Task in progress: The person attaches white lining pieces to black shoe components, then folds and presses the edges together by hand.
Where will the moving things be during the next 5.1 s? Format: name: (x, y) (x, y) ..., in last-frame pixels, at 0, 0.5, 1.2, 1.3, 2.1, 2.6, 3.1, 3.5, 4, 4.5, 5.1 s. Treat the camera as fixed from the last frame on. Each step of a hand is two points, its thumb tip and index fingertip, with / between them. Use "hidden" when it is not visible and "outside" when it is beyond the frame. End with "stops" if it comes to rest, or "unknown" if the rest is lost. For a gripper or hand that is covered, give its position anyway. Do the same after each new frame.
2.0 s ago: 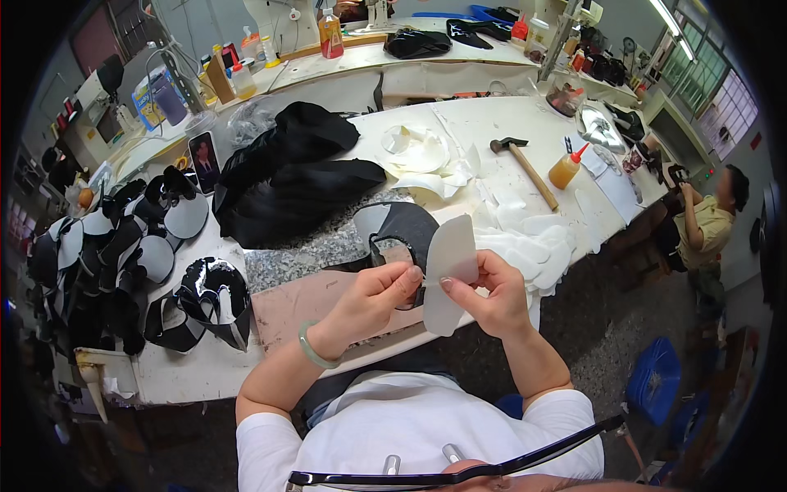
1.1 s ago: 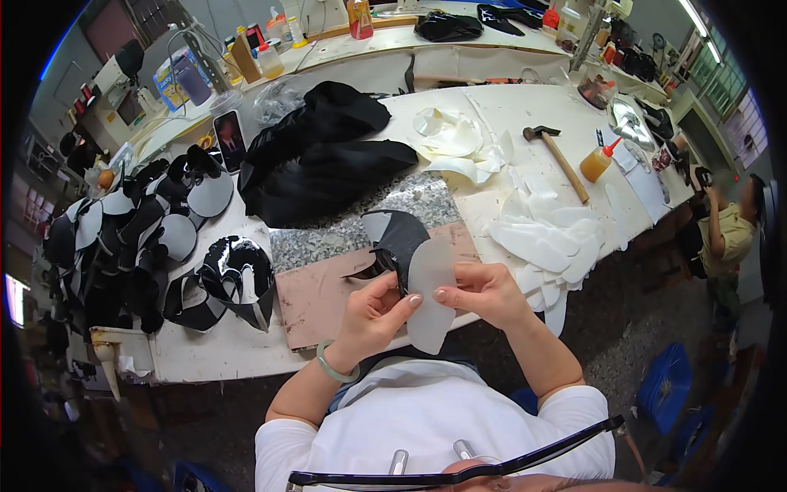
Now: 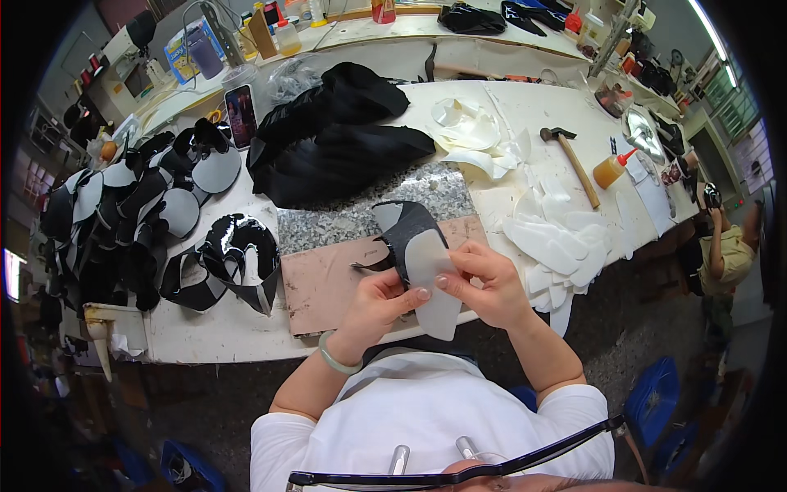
black shoe upper with grey toe backing: (403, 229) (391, 225) (411, 243) (412, 243) (395, 241) (403, 229) (455, 193) (421, 170) (411, 206) (448, 226) (430, 210)
long white heel lining piece: (433, 282) (426, 255) (396, 269) (395, 271) (413, 284) (424, 280) hidden hidden hidden hidden hidden
left hand: (425, 290)/(426, 272) (416, 270)/(422, 256) (410, 278)/(403, 253) (411, 283)/(403, 258) (410, 281)/(410, 262) (405, 267)/(405, 257) (411, 263)/(410, 231) (380, 225)/(385, 184) (359, 225)/(374, 186) (411, 227)/(409, 193) (407, 234)/(413, 243)
right hand: (442, 285)/(440, 263) (434, 298)/(442, 252) (433, 295)/(439, 288) (432, 295)/(437, 288) (438, 257)/(445, 252) (428, 263)/(429, 258) (435, 254)/(432, 247) (451, 228)/(437, 182) (435, 238)/(437, 182) (484, 233)/(457, 173) (432, 235)/(431, 192)

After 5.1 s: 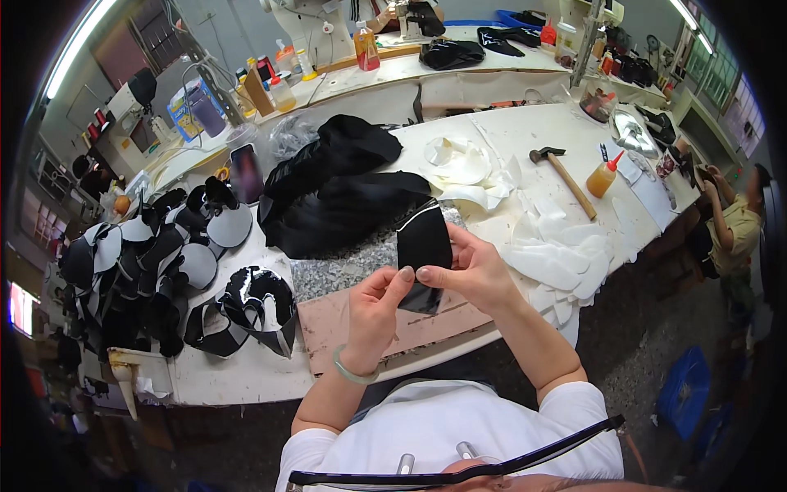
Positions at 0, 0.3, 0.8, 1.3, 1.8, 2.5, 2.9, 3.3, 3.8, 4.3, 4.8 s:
black shoe upper with grey toe backing: (423, 252) (417, 272) (421, 260) (445, 258) (409, 295) stops
white half-moon toe lining piece: hidden hidden hidden hidden hidden hidden (487, 183) (498, 139) (505, 158) (588, 159) (484, 252)
cream-white lining sheet: hidden hidden hidden hidden hidden hidden (461, 174) (484, 169) (494, 196) (482, 190) (443, 210)
left hand: (405, 276)/(412, 283) (392, 267)/(405, 280) (393, 265)/(403, 267) (424, 297)/(420, 293) (355, 248)/(366, 261) (435, 198)/(427, 192) (449, 203)/(447, 197) (480, 148)/(487, 152) (479, 164)/(481, 171) (462, 183)/(457, 184) (415, 179)/(418, 171)
right hand: (425, 275)/(423, 235) (434, 269)/(420, 248) (446, 240)/(434, 237) (480, 247)/(459, 240) (496, 254)/(492, 249) (450, 190)/(455, 182) (486, 146)/(485, 150) (487, 159)/(487, 152) (495, 185)/(497, 176) (621, 157)/(609, 155) (517, 228)/(514, 220)

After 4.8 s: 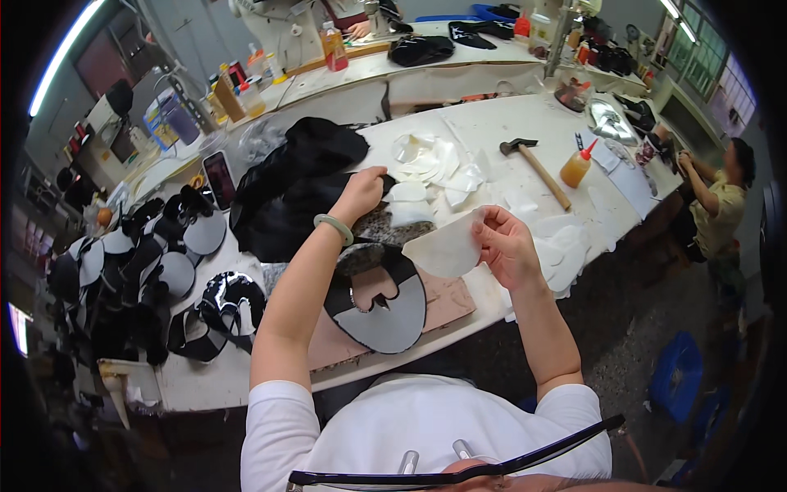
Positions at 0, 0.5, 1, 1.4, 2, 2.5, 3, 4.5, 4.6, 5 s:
white half-moon toe lining piece: (445, 248) (405, 302) (399, 334) (412, 360) (396, 335) (396, 333) (396, 328) (379, 286) stops
left hand: (380, 178)/(384, 170) (371, 308)/(380, 299) (363, 344)/(368, 337) (373, 367)/(381, 364) (366, 337)/(363, 334) (367, 335)/(362, 331) (364, 335)/(356, 330) (306, 310)/(289, 291) (306, 317)/(285, 297) (220, 333)/(203, 329)
right hand: (478, 223)/(476, 215) (434, 275)/(439, 266) (417, 322)/(422, 307) (430, 348)/(431, 334) (413, 320)/(421, 307) (411, 319)/(420, 305) (401, 354)/(389, 338) (330, 175)/(339, 179) (326, 180)/(337, 186) (331, 184)/(331, 193)

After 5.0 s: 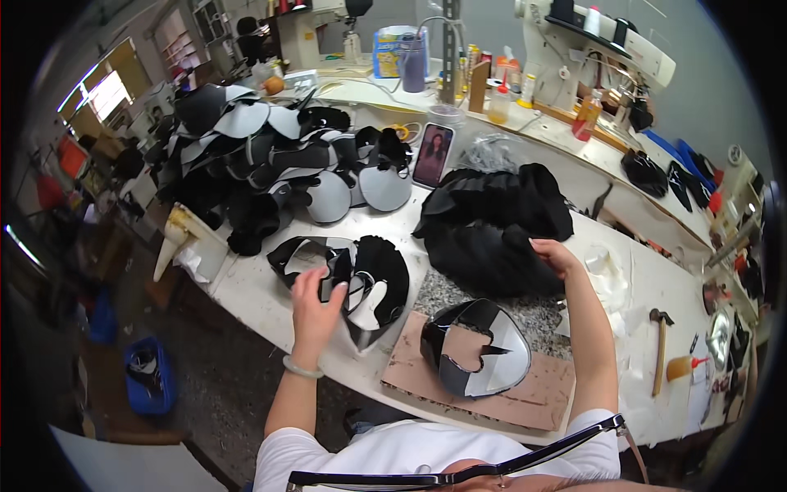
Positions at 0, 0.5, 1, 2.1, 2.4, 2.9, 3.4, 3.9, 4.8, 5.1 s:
black shoe upper with grey toe backing: (476, 349) (476, 349) (476, 349) (476, 349) (476, 349) (476, 349) (476, 349) (475, 347) (495, 334) (507, 334)
small stack of glossy black shoe uppers: (347, 283) (338, 244) (322, 246) stops
black fabric lining piece: hidden hidden hidden (522, 256) (521, 255) (567, 241) (579, 282) (611, 369) (572, 365) (560, 363)
left hand: (346, 292)/(329, 274) (295, 212)/(303, 198) (471, 232)/(475, 210) (503, 261)/(503, 256) (502, 262)/(503, 258) (520, 242)/(520, 232) (541, 307)/(547, 277) (443, 371)/(445, 323) (476, 350)/(491, 331) (470, 342)/(494, 333)
right hand: (531, 241)/(524, 247) (528, 234)/(516, 243) (540, 216)/(538, 221) (518, 250)/(522, 247) (516, 251)/(521, 241) (590, 224)/(595, 219) (622, 284)/(619, 267) (643, 333)/(644, 320) (529, 345)/(534, 342) (498, 372)/(507, 366)

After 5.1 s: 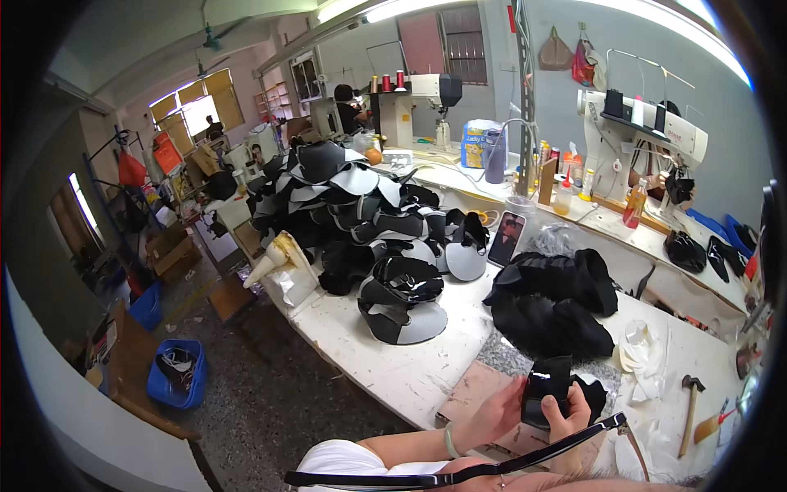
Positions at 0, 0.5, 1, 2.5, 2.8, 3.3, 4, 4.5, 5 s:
black shoe upper with grey toe backing: (550, 391) (533, 388) (553, 407) (561, 402) (559, 403) (551, 408) (546, 401) (548, 401) (544, 410)
left hand: (519, 382)/(540, 377) (514, 388)/(524, 391) (536, 407)/(543, 410) (554, 402)/(559, 417) (548, 435)/(557, 423) (530, 445)/(546, 425) (513, 433)/(526, 418) (514, 433)/(524, 420) (511, 441)/(518, 437)
right hand: (540, 400)/(548, 399) (534, 415)/(539, 404) (554, 439)/(565, 418) (561, 434)/(571, 413) (553, 439)/(565, 417) (538, 450)/(548, 426) (528, 441)/(540, 419) (525, 442)/(538, 415) (520, 457)/(533, 438)

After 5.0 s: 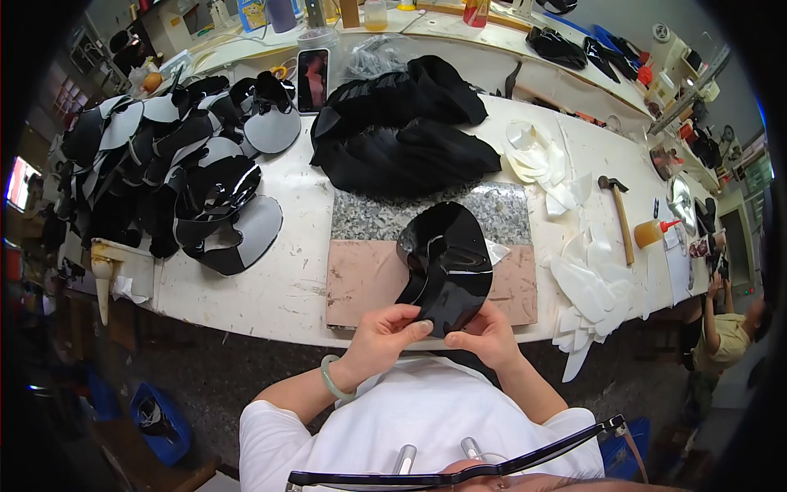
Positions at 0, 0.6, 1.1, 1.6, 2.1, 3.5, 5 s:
black shoe upper with grey toe backing: (445, 268) (447, 243) (462, 214) (471, 212) (471, 205) (407, 259) (396, 268)
left hand: (426, 328)/(432, 317) (429, 263)/(431, 270) (447, 221)/(450, 220) (462, 232)/(461, 226) (467, 225)/(460, 220) (387, 329)/(387, 303) (320, 267)/(346, 262)
right hand: (448, 340)/(450, 311) (465, 278)/(462, 233) (488, 215)/(487, 181) (487, 224)/(494, 179) (481, 214)/(496, 169) (420, 296)/(411, 266) (552, 156)/(566, 150)

